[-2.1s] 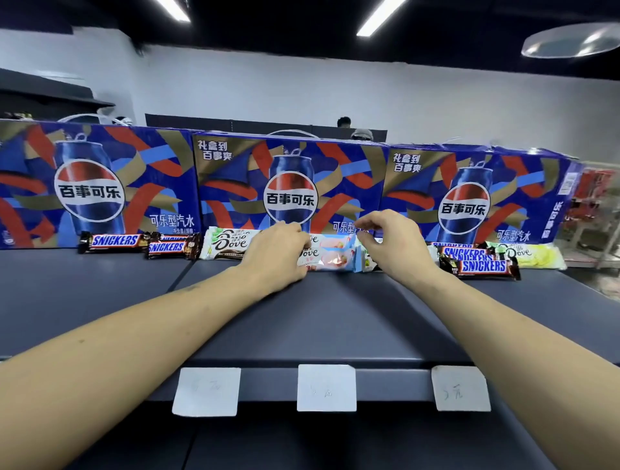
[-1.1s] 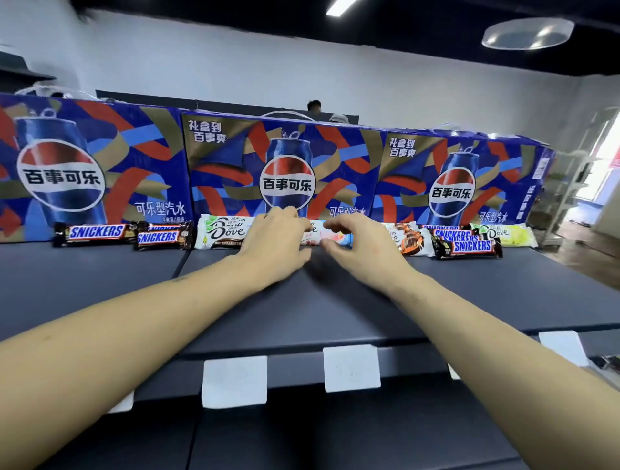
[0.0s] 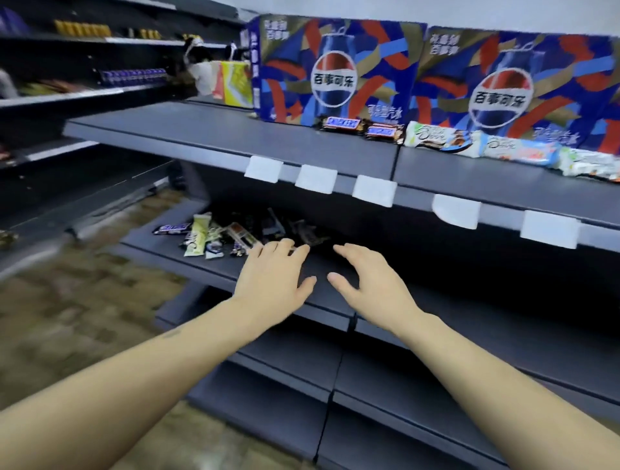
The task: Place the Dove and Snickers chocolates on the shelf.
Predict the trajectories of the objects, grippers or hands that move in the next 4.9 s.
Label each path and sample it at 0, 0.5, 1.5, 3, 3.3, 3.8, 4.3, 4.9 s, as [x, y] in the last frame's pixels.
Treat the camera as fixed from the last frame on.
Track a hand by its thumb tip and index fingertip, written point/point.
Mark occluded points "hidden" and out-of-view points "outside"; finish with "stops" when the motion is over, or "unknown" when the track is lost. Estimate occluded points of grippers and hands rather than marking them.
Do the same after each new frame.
white and orange Dove bar: [242, 235] [242, 235] [257, 241] [269, 269] [273, 276] [293, 290] [402, 295] [494, 223]
brown Snickers bar: hidden hidden [284, 260] [316, 282] [320, 284] [335, 274] [440, 255] [555, 176]
left hand: [317, 272]/[308, 238] [262, 277]/[258, 261] [262, 271]/[266, 242] [268, 270]/[280, 255] [272, 279]/[282, 264] [289, 300]/[295, 281] [386, 306]/[398, 272] [474, 238]/[489, 200]
right hand: [331, 272]/[337, 241] [282, 279]/[289, 260] [302, 258]/[296, 257] [321, 291]/[330, 278] [325, 294]/[330, 283] [338, 289]/[344, 274] [449, 273]/[452, 245] [552, 200]/[562, 170]

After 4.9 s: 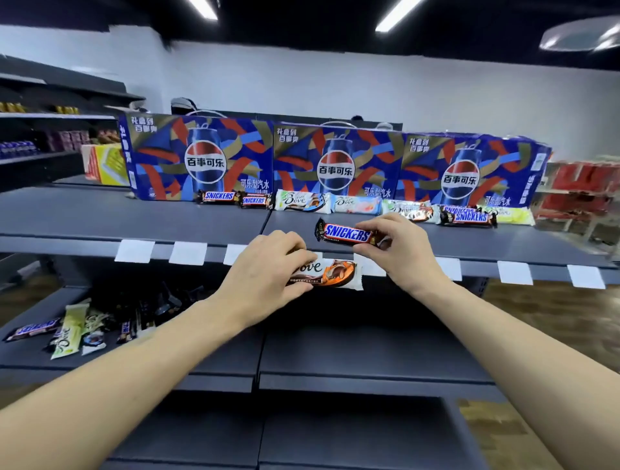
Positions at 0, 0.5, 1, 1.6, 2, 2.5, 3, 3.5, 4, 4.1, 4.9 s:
white and orange Dove bar: [316, 272] [323, 232] [334, 226] [242, 208] [195, 209] [186, 203] [206, 201] [285, 207] [370, 219] [381, 220] [414, 219]
brown Snickers bar: [346, 234] [356, 216] [354, 208] [260, 198] [217, 203] stops
left hand: [308, 286]/[311, 256] [315, 242]/[318, 221] [327, 236]/[329, 215] [235, 218]/[236, 197] [188, 220]/[188, 196] [180, 212]/[178, 195] [200, 210]/[199, 190] [278, 215]/[281, 194] [363, 227]/[364, 208] [374, 229]/[374, 210] [410, 224]/[407, 210]
right hand: [354, 248]/[356, 227] [363, 226]/[364, 210] [362, 217]/[361, 203] [275, 206]/[270, 196] [231, 209]/[225, 200] [223, 204]/[222, 195] [240, 201]/[235, 188] [319, 207]/[316, 201] [409, 223]/[408, 216] [421, 224]/[421, 217] [459, 215]/[455, 212]

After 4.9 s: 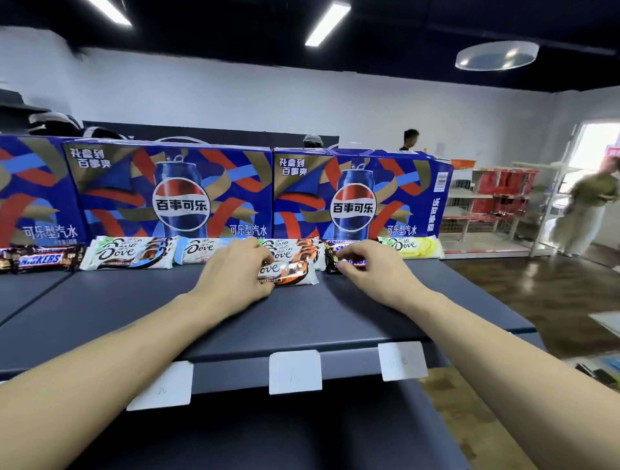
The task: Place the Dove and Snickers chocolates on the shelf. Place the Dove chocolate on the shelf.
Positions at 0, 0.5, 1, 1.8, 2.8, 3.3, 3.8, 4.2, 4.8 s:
white and orange Dove bar: [279, 272] [294, 260] stops
left hand: [273, 281]/[272, 259] [288, 267]/[289, 247] [273, 302]/[267, 276] outside outside outside outside outside outside
right hand: [340, 262]/[338, 257] [333, 251]/[329, 246] [293, 296]/[296, 268] outside outside outside/[4, 450] outside/[19, 466] outside/[12, 469] outside

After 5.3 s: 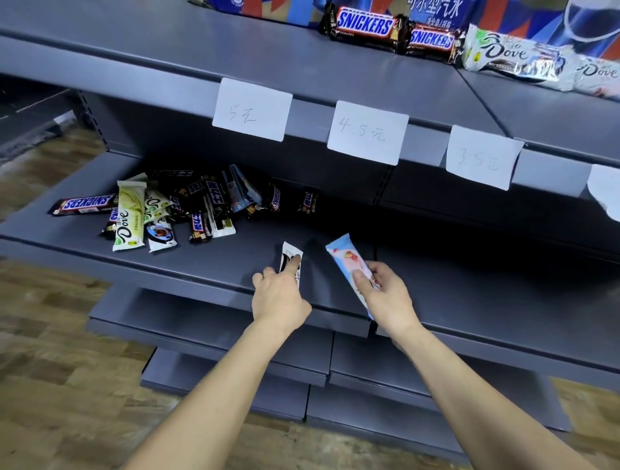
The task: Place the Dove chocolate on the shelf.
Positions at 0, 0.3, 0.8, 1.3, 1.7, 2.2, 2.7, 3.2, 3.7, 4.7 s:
white and orange Dove bar: [290, 268] [302, 281] [294, 296] [310, 307] [309, 287] [329, 318] [452, 394] outside outside outside
light blue and pink Dove bar: [355, 271] [365, 270] [364, 276] [375, 295] [380, 290] [400, 291] [510, 355] outside outside outside
left hand: [298, 301]/[296, 252] [316, 292]/[308, 254] [312, 302]/[284, 242] [316, 299]/[304, 276] [308, 298]/[301, 263] [320, 340]/[316, 311] [439, 422]/[440, 367] outside outside outside
right hand: [354, 272]/[357, 267] [362, 270]/[377, 256] [372, 290]/[387, 262] [385, 297]/[384, 278] [395, 309]/[396, 282] [418, 311]/[418, 281] [524, 375]/[545, 310] outside outside outside

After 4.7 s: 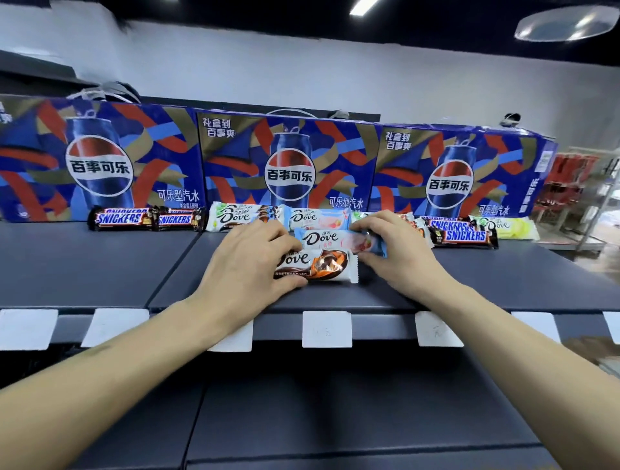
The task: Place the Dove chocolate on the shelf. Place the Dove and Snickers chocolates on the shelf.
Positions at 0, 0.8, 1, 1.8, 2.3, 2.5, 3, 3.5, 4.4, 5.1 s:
white and orange Dove bar: [310, 265] [298, 240] [297, 238] [389, 250] [396, 237] [402, 237] [401, 240] [401, 240] hidden hidden
light blue and pink Dove bar: [338, 240] [311, 220] stops
left hand: [305, 282]/[296, 250] [297, 242]/[294, 219] [295, 242]/[291, 219] [387, 255]/[383, 234] [403, 246]/[396, 230] [412, 248]/[396, 226] [368, 307]/[334, 276] outside/[139, 457] outside [16, 430]/outside
right hand: [357, 257]/[352, 229] [337, 221]/[327, 212] [327, 217]/[325, 212] [436, 227]/[420, 212] [447, 236]/[432, 219] [436, 241]/[423, 227] [403, 300]/[394, 257] outside/[226, 407] outside/[45, 466] [34, 421]/[20, 393]

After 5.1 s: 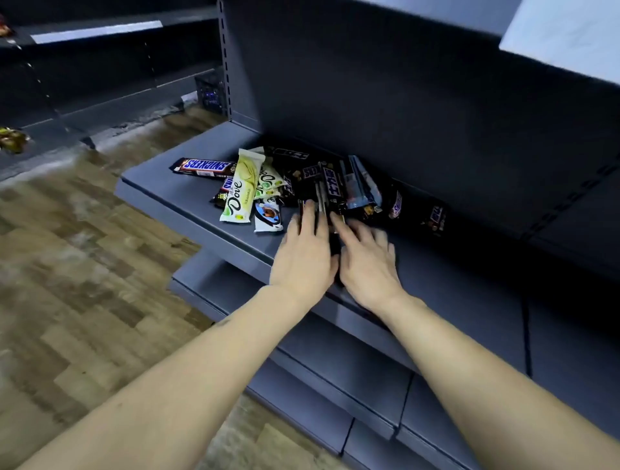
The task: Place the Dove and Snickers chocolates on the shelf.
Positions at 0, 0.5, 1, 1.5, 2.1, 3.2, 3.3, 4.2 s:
white, brown and blue Dove bar: [323, 205] [363, 250] [423, 315] [436, 316] [450, 311] [470, 313] [474, 315] outside
small brown Snickers bar: [319, 224] [316, 225] [354, 276] [362, 278] [365, 276] [383, 283] [391, 297] outside
left hand: [336, 249]/[322, 206] [327, 272]/[330, 239] [354, 300]/[365, 261] [351, 279]/[369, 255] [376, 300]/[383, 263] [395, 299]/[397, 282] [400, 302]/[392, 286] outside
right hand: [345, 247]/[335, 211] [379, 272]/[386, 260] [483, 308]/[470, 310] [454, 339]/[465, 306] [468, 338]/[481, 307] [491, 349]/[509, 314] [497, 352]/[513, 315] outside

